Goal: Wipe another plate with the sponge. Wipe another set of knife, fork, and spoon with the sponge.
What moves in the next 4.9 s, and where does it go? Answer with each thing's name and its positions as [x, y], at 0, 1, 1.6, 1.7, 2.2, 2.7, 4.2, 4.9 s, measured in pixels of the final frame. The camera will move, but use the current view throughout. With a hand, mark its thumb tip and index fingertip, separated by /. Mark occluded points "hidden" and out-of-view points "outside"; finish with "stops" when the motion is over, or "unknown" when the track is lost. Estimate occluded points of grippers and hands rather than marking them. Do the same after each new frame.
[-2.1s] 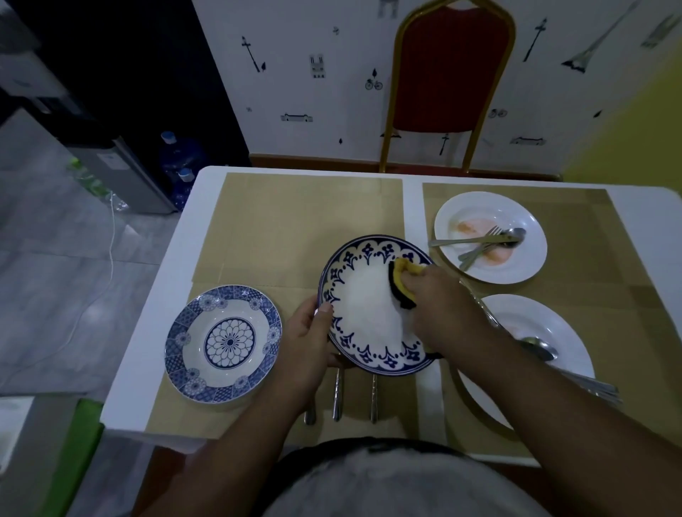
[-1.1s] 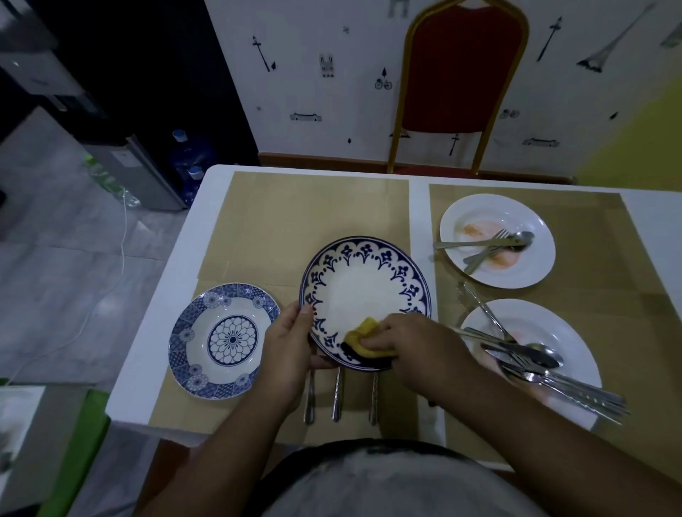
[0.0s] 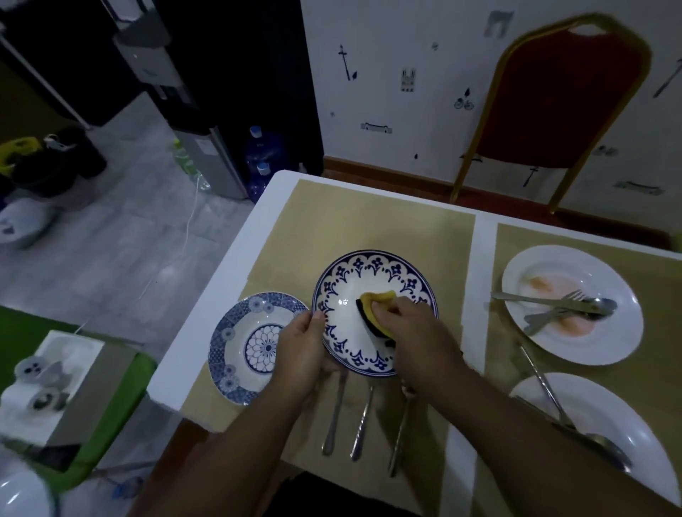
white bowl with navy ornamental border: [374, 311] [318, 242] [314, 238] stops
yellow and black sponge: [375, 313] [322, 250] [372, 270] [397, 284] [601, 431] [642, 465] [639, 449] [649, 447]
left hand: [319, 313]/[334, 312] [274, 232]/[284, 235] [341, 292]/[338, 270] [370, 308]/[365, 280] [561, 446]/[562, 398] [521, 410]/[519, 411] [537, 454]/[551, 474] [535, 482]/[548, 478]
right hand: [401, 347]/[375, 299] [335, 267]/[324, 246] [392, 289]/[378, 254] [417, 307]/[406, 268] [622, 465]/[615, 415] [661, 506]/[651, 447] [661, 483]/[649, 425] [665, 481]/[663, 424]

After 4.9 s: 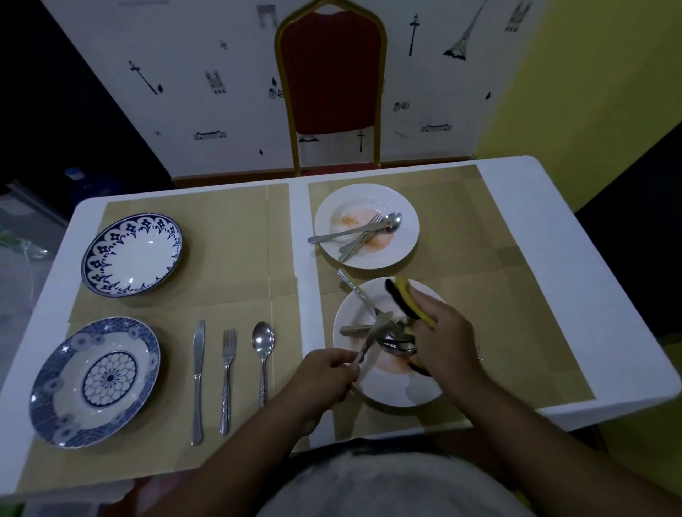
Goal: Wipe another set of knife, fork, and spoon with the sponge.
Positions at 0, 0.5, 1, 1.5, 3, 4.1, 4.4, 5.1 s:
yellow and black sponge: [408, 302] [414, 305] [385, 289] [318, 304] [241, 272] [238, 269] [244, 270] [407, 309]
silver table knife: [370, 341] [371, 340] [354, 307] [292, 327] [213, 264] [208, 263] stops
left hand: [355, 368]/[365, 361] [365, 361]/[367, 365] [337, 309]/[349, 322] [288, 305]/[291, 308] [206, 298]/[207, 263] [203, 301]/[196, 263] [232, 302]/[226, 264] [358, 332]/[361, 312]
right hand: [423, 320]/[410, 281] [437, 325]/[417, 288] [403, 304]/[383, 273] [340, 312]/[311, 283] [254, 296]/[240, 268] [254, 281]/[238, 261] [262, 278]/[243, 257] [426, 330]/[408, 289]

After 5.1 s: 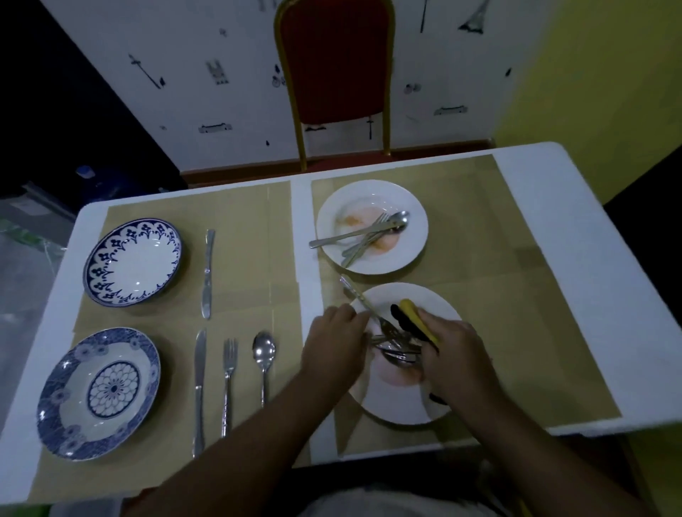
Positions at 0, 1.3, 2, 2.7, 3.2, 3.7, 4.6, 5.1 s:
yellow and black sponge: [413, 322] [422, 310] [418, 321] [349, 321] [270, 282] [261, 275] [288, 297] [407, 332]
silver fork: hidden [376, 342] [370, 363] [312, 336] [236, 280] [237, 271] stops
left hand: [362, 344]/[366, 323] [372, 360]/[377, 350] [378, 358]/[384, 359] [320, 328]/[310, 323] [238, 271]/[235, 271] [240, 301]/[238, 272] [267, 324]/[263, 290] [356, 362]/[355, 345]
right hand: [435, 345]/[414, 301] [438, 332]/[427, 290] [436, 341]/[416, 300] [367, 334]/[345, 297] [286, 293]/[268, 269] [274, 291]/[262, 267] [305, 312]/[287, 281] [430, 355]/[408, 316]

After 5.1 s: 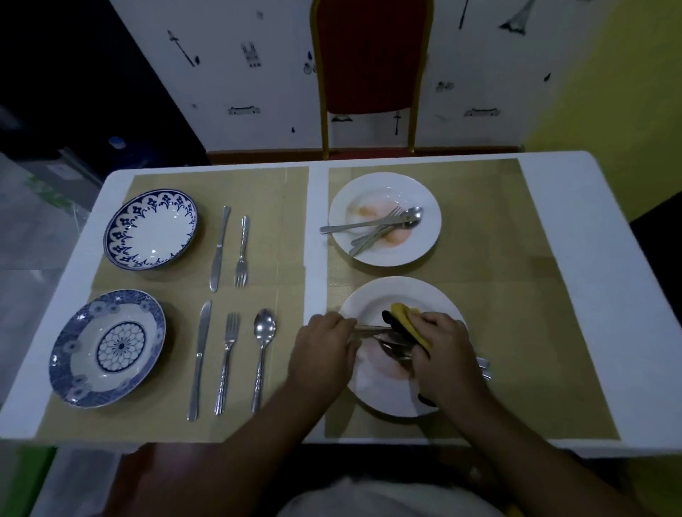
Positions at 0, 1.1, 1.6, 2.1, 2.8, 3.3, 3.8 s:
yellow and black sponge: [406, 325] [392, 335] [397, 327] [404, 318] [415, 327] [410, 318] [316, 300]
silver spoon: hidden [370, 349] [368, 359] [366, 354] [364, 361] [363, 342] [289, 311]
left hand: [353, 349]/[353, 332] [353, 376]/[370, 367] [353, 379]/[369, 377] [353, 362]/[372, 374] [363, 372]/[376, 375] [349, 321]/[361, 321] [283, 296]/[284, 297]
right hand: [427, 350]/[409, 310] [401, 355]/[385, 327] [409, 345]/[392, 320] [422, 339]/[405, 294] [434, 345]/[411, 308] [428, 332]/[406, 297] [333, 311]/[309, 278]

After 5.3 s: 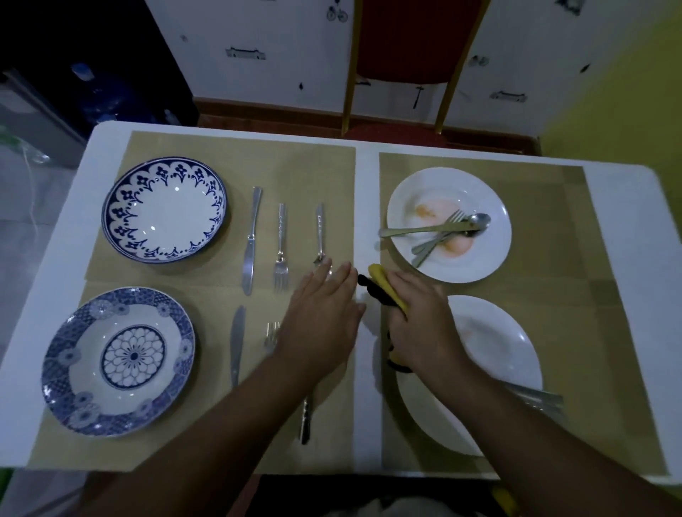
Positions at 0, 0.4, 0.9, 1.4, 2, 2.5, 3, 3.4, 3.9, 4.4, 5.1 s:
yellow and black sponge: [383, 289] [490, 339] [539, 358] [542, 369] [538, 406] [506, 340] [476, 353] [471, 382] [597, 340] [613, 368] [578, 370]
silver table knife: hidden hidden [514, 387] [511, 386] [524, 426] [468, 414] [454, 419] [464, 409] [553, 402] [571, 373] [551, 367]
left hand: [362, 301]/[354, 271] [460, 385]/[440, 362] [527, 400]/[531, 407] [529, 388]/[531, 395] [527, 435]/[540, 438] [462, 446]/[469, 448] [445, 437]/[458, 436] [455, 431]/[465, 432] [555, 421]/[563, 419] [574, 390]/[571, 386] [557, 418]/[547, 372]
right hand: [400, 306]/[385, 265] [514, 355]/[478, 319] [565, 371]/[533, 341] [564, 383]/[535, 353] [564, 415]/[530, 389] [528, 360]/[498, 319] [497, 385]/[475, 346] [498, 408]/[468, 374] [615, 358]/[602, 317] [628, 386]/[613, 350] [608, 412]/[579, 372]

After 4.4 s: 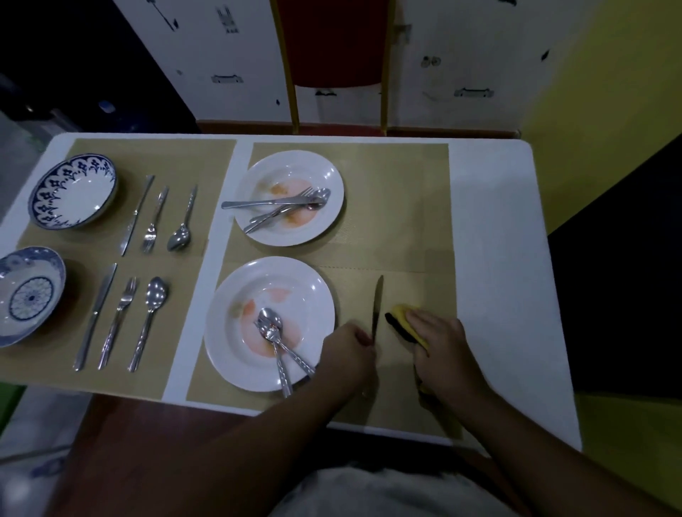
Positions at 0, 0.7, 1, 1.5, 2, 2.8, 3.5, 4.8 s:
yellow and black sponge: [406, 326] [383, 329] [390, 329] [313, 316] [263, 313] [226, 303] [326, 293] [422, 331]
silver fork: [288, 348] [288, 348] [288, 348] [291, 350] [254, 375] [238, 355] [287, 337] [396, 346]
left hand: [368, 346]/[370, 343] [358, 375]/[358, 332] [355, 354]/[354, 334] [293, 344]/[279, 369] [255, 341]/[259, 354] [231, 346]/[241, 341] [276, 341]/[286, 341] [401, 371]/[397, 325]
right hand: [419, 344]/[408, 308] [409, 372]/[380, 330] [411, 346]/[393, 309] [334, 331]/[306, 297] [291, 329]/[256, 293] [250, 324]/[227, 291] [337, 308]/[328, 272] [442, 353]/[428, 314]

